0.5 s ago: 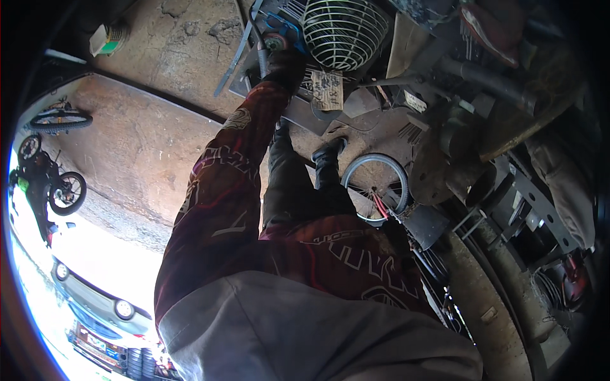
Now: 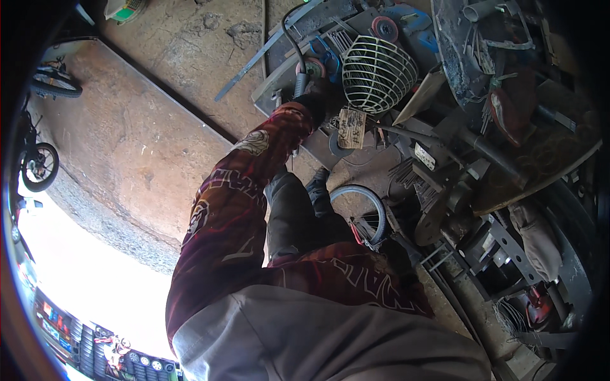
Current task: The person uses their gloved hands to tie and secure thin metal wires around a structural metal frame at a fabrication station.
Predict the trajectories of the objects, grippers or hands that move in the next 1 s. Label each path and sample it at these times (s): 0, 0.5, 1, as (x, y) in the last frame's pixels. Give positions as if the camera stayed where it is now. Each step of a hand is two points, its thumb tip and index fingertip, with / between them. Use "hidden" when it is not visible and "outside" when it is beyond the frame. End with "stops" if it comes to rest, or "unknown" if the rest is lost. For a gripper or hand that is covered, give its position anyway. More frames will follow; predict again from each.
left hand: (332, 101)/(330, 99) (318, 106)/(317, 104) (306, 158)/(300, 158)
right hand: (383, 254)/(382, 249) (381, 245)/(381, 240) (362, 247)/(364, 241)

